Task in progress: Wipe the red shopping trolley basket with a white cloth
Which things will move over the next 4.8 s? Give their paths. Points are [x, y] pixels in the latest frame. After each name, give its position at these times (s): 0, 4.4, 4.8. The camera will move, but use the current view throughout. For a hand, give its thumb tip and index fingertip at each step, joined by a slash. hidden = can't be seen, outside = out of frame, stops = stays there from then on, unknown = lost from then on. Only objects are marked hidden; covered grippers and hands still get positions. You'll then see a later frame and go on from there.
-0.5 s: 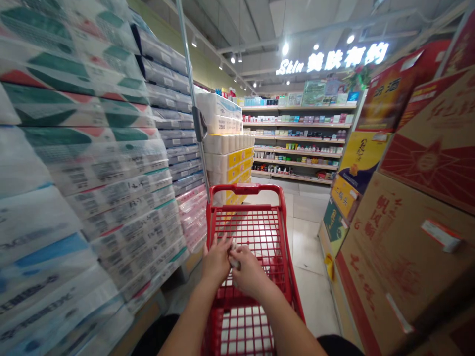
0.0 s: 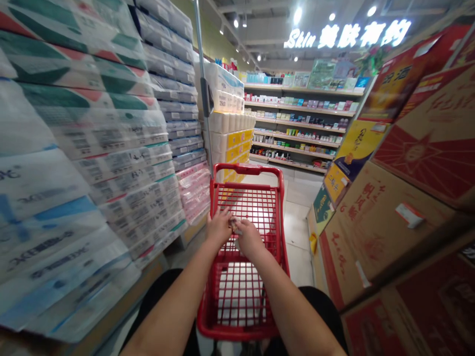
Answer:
white patterned cloth: [234, 226] [241, 234] [237, 226]
red shopping trolley: [243, 247] [234, 258] [231, 258]
left hand: [231, 224]/[235, 214] [216, 238]/[223, 222] [215, 238]/[222, 222]
right hand: [239, 238]/[230, 228] [249, 204]/[245, 194] [245, 236]/[234, 227]

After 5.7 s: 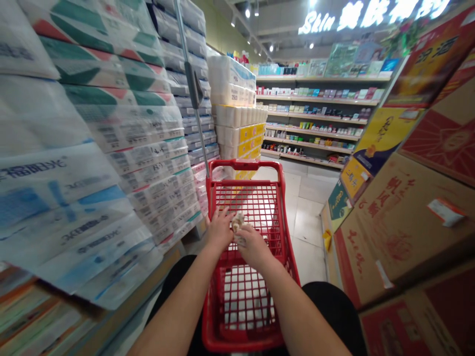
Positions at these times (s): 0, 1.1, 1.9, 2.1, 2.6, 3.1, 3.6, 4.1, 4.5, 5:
white patterned cloth: [240, 227] [246, 234] [238, 242] [253, 231] [241, 237] [255, 225] [246, 229] [255, 225] [246, 230] [250, 223]
right hand: [240, 239]/[234, 234] [247, 239]/[243, 235] [246, 245]/[238, 241] [254, 237]/[246, 232] [250, 237]/[240, 231] [258, 231]/[249, 224] [253, 233]/[243, 226] [258, 230]/[249, 221] [254, 231]/[243, 224] [253, 230]/[244, 218]

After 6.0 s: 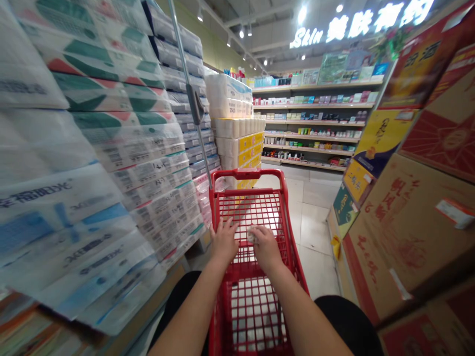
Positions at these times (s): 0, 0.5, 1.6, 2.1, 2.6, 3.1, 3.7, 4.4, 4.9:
white patterned cloth: [252, 235] [253, 234] [244, 237] [249, 234] [252, 231] [249, 236] [260, 228] [259, 229] [251, 236]
right hand: [257, 242]/[246, 234] [260, 239]/[248, 230] [252, 244]/[240, 241] [253, 246]/[241, 238] [255, 241]/[246, 234] [249, 246]/[242, 237] [261, 235]/[255, 224] [261, 235]/[255, 225] [258, 238]/[250, 229]

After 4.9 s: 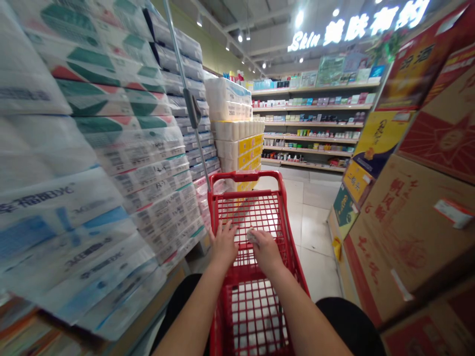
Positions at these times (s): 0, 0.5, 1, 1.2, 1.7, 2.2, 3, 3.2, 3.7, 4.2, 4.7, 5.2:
white patterned cloth: [252, 236] [266, 228] [256, 233] [261, 232] [263, 230] [256, 233] [251, 238] [255, 232] [253, 235] [254, 234] [250, 238] [260, 229]
right hand: [259, 238]/[251, 229] [267, 235]/[262, 224] [264, 238]/[255, 228] [266, 238]/[257, 227] [266, 236]/[259, 226] [262, 239]/[253, 228] [258, 242]/[249, 231] [260, 240]/[253, 228] [258, 242]/[250, 230] [259, 242]/[251, 229] [256, 241]/[247, 231] [262, 240]/[258, 225]

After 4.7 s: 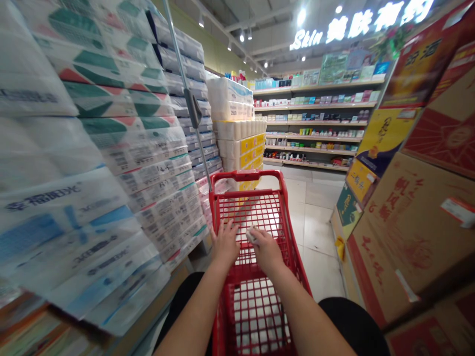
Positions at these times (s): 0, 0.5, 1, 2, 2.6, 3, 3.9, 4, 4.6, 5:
white patterned cloth: [252, 237] [262, 228] [251, 238] [250, 241] [258, 232] [252, 240] [255, 240] [259, 236] stops
right hand: [257, 241]/[249, 231] [264, 239]/[260, 224] [259, 243]/[249, 231] [258, 246]/[248, 230] [265, 243]/[255, 227] [258, 246]/[249, 233] [258, 242]/[252, 233] [261, 240]/[256, 231] [260, 242]/[254, 238] [261, 238]/[253, 237]

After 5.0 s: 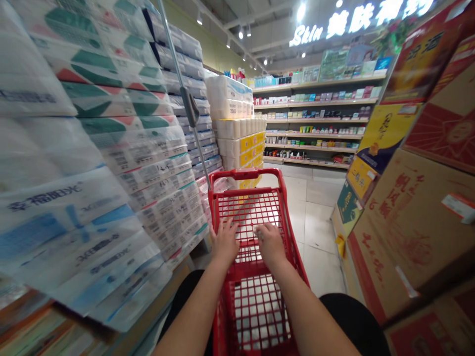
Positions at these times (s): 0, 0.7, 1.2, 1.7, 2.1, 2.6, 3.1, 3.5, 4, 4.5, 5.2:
white patterned cloth: [257, 231] [256, 230] [246, 245] [258, 234] [254, 236] [254, 236] [260, 231] [256, 211] [250, 214] hidden hidden
red shopping trolley: [254, 263] [253, 263] [253, 265] [253, 263] [252, 264] [252, 264] [253, 266] [250, 266] [249, 267] [245, 264] [245, 266]
left hand: [235, 240]/[238, 225] [235, 241]/[239, 225] [234, 240]/[238, 225] [234, 240]/[238, 225] [234, 240]/[238, 225] [235, 241]/[239, 225] [234, 241]/[239, 227] [233, 244]/[237, 230] [233, 218]/[230, 216] stops
right hand: [260, 236]/[252, 235] [262, 239]/[252, 227] [256, 246]/[246, 243] [261, 240]/[253, 234] [259, 241]/[250, 235] [259, 241]/[250, 235] [263, 236]/[256, 229] [260, 216]/[253, 208] [254, 219]/[247, 215] [267, 213]/[259, 203] [261, 220]/[252, 211]

